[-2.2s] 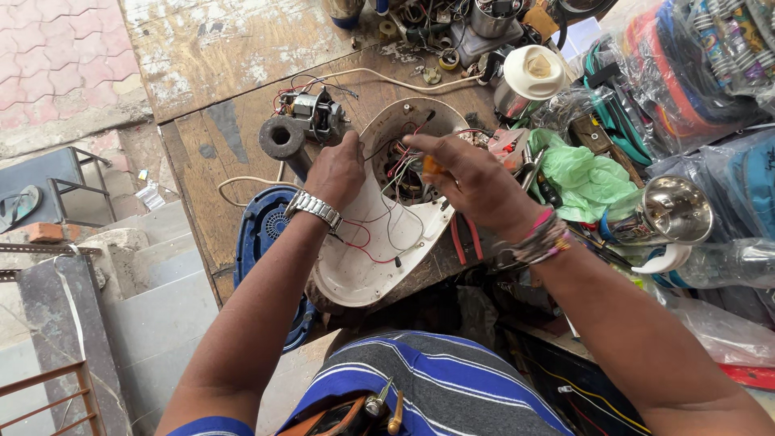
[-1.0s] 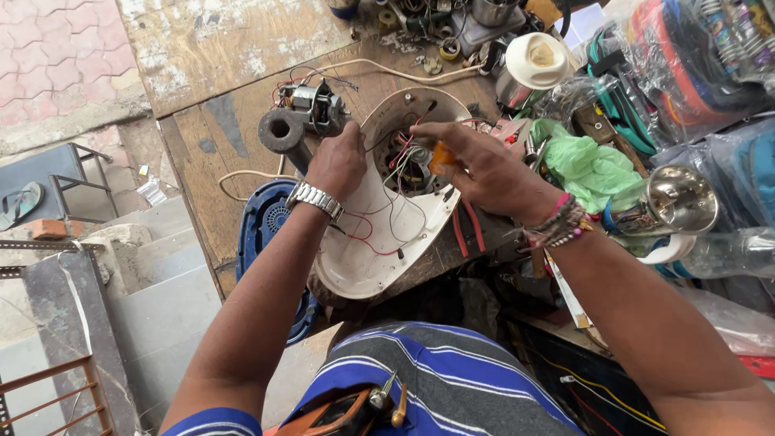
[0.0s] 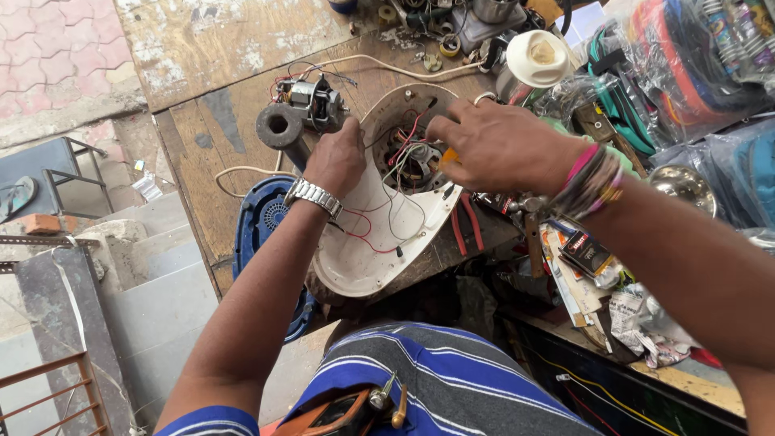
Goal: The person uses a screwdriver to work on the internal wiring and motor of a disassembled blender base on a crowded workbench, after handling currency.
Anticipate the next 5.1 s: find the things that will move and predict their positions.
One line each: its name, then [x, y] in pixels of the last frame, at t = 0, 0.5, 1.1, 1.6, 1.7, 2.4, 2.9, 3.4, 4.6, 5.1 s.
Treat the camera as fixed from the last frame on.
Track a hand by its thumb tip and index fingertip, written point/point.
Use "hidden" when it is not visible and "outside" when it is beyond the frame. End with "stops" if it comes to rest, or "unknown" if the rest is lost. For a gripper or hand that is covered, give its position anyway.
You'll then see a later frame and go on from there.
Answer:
white blender base housing: [390, 190] [388, 192] [388, 191] [388, 194] [389, 192] [388, 191] [385, 192] [387, 195] [410, 194] [419, 192]
orange-handled screwdriver: [447, 159] [431, 167] [432, 166] [428, 167] [427, 167] [421, 168] [412, 180] [427, 159] [501, 182] [504, 179]
left hand: [358, 135]/[352, 137] [357, 136]/[351, 139] [357, 136]/[351, 139] [356, 138]/[352, 139] [356, 138]/[352, 139] [355, 138]/[350, 140] [355, 138]/[350, 139] [353, 141]/[349, 141] [362, 146]/[356, 163] [370, 155]/[374, 167]
right hand: [433, 162]/[427, 133] [426, 159]/[444, 145] [416, 178]/[411, 139] [431, 167]/[448, 149] [439, 164]/[463, 147] [441, 171]/[448, 154] [440, 169]/[442, 158] [442, 154]/[477, 151] [503, 212]/[522, 195] [489, 266]/[492, 256]

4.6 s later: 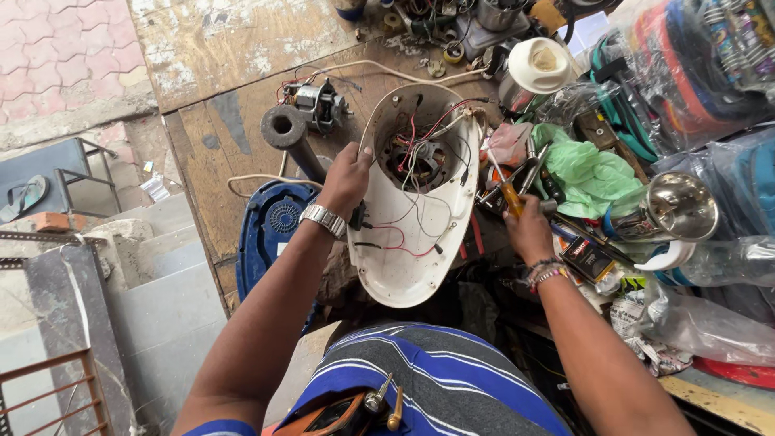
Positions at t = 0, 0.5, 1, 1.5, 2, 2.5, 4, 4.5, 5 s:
white blender base housing: [414, 196] [423, 194] [428, 189] stops
left hand: [368, 148]/[361, 165] [376, 157]/[379, 168] [383, 223]/[371, 199] [388, 227]/[379, 198] [384, 230]/[378, 206] [388, 225]/[381, 197] [376, 214]/[387, 221] [376, 216]/[387, 219] [375, 214]/[387, 214]
right hand: [507, 215]/[525, 199] [491, 269]/[495, 258] [495, 242]/[494, 233] [436, 177]/[434, 145] [469, 148]/[480, 124] [456, 205]/[451, 200] [406, 223]/[408, 219] [405, 225]/[410, 220] [409, 220]/[410, 210]

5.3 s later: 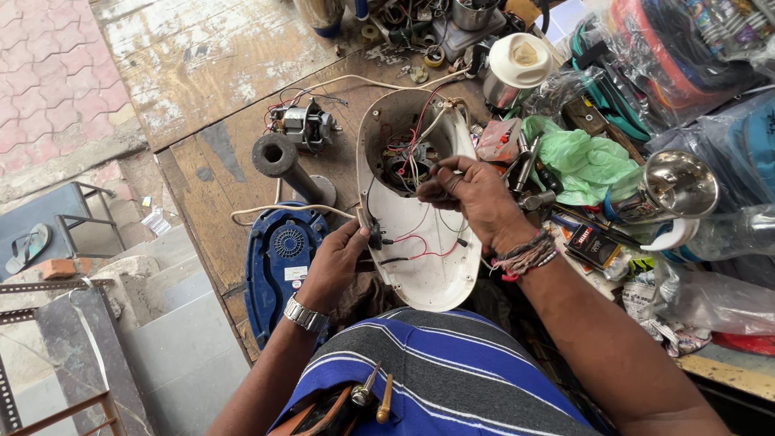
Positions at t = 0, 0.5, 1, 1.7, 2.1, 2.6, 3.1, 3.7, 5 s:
white blender base housing: [419, 199] [419, 198] [419, 198] [419, 198] [420, 197] [419, 199] [419, 200] [395, 198] [399, 196]
left hand: [367, 229]/[380, 225] [361, 214]/[350, 194] [437, 108]/[421, 82] [386, 221]/[386, 194] [361, 223]/[368, 220] [367, 231]/[376, 232] [372, 236]/[361, 216] [328, 219]/[336, 212] [331, 215]/[343, 213]
right hand: [442, 170]/[434, 171] [433, 193]/[426, 182] [413, 233]/[411, 227] [400, 224]/[396, 214] [403, 233]/[404, 226] [405, 228]/[404, 227] [406, 230]/[410, 219] [392, 228]/[386, 215] [384, 223]/[387, 216]

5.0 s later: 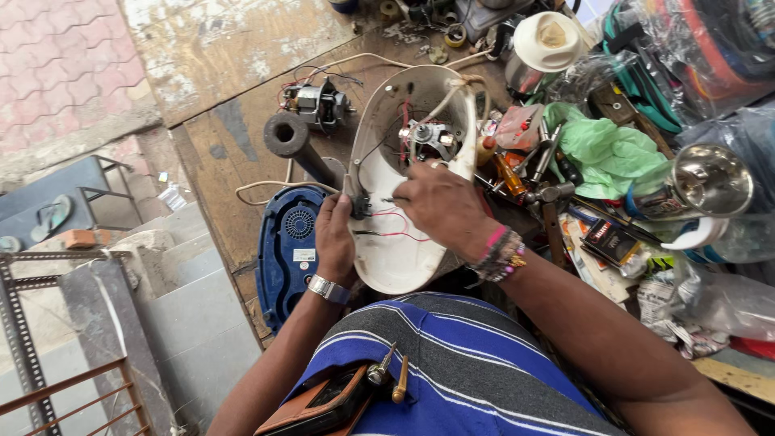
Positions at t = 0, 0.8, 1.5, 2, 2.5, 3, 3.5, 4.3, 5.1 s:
white blender base housing: [412, 179] [433, 194] [433, 195] [432, 194] [434, 197] [435, 197] [438, 201] [433, 193] [434, 193]
left hand: [342, 197]/[354, 195] [365, 220]/[369, 211] [365, 229]/[368, 215] [364, 230]/[367, 215] [365, 231]/[367, 215] [366, 229]/[370, 215] [370, 225]/[371, 214] [370, 219]/[371, 215] [371, 218]/[371, 213]
right hand: [397, 206]/[400, 199] [407, 234]/[411, 227] [400, 236]/[405, 229] [402, 237]/[405, 229] [407, 233]/[404, 233] [408, 237]/[404, 231] [406, 244]/[402, 234] [406, 227]/[410, 222] [399, 224]/[402, 220]

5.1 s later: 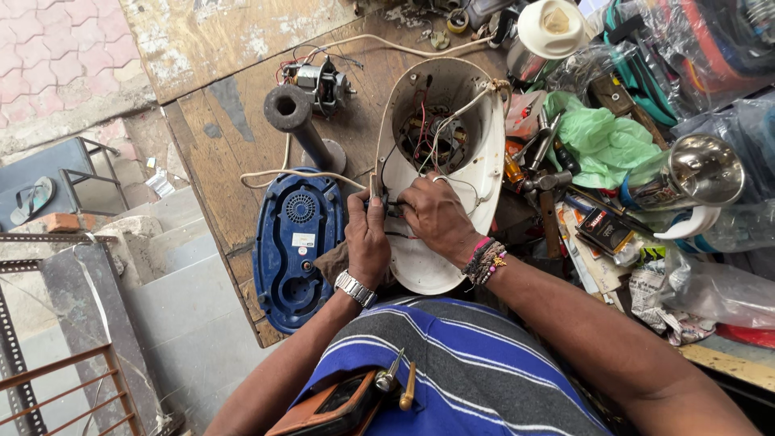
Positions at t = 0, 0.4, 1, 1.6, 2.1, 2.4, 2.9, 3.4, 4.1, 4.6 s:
white blender base housing: [438, 176] [438, 177] [437, 177] [438, 177] [441, 175] [440, 176] [443, 177] [423, 172] stops
left hand: [374, 199]/[374, 195] [378, 207]/[378, 201] [377, 205]/[378, 199] [377, 203]/[378, 198] [379, 203]/[378, 196] [378, 203]/[378, 196] [382, 202]/[379, 195] [358, 184]/[361, 181] [427, 222]/[432, 178] [366, 98]/[371, 97]
right hand: [402, 206]/[405, 202] [390, 187]/[394, 175] [406, 174]/[410, 163] [422, 196]/[418, 182] [415, 204]/[418, 197] [414, 207]/[418, 200] [407, 206]/[413, 202] [479, 177]/[484, 169] [437, 207]/[437, 192] [416, 118]/[402, 83]

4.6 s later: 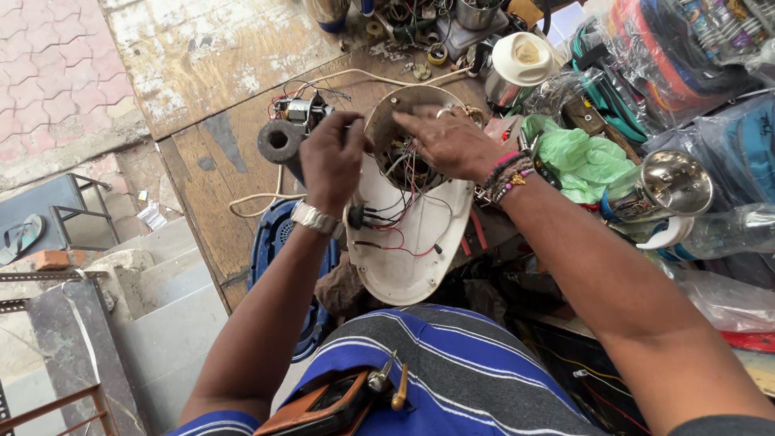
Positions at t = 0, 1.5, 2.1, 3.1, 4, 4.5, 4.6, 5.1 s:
left hand: [358, 125]/[362, 123] [394, 135]/[391, 131] [389, 139]/[386, 128] stops
right hand: [404, 142]/[391, 110] [441, 154]/[440, 156] [414, 146]/[419, 135] [411, 148]/[419, 139] [412, 147]/[414, 138] [410, 148]/[409, 137] [412, 152]/[418, 141] [412, 150]/[418, 139]

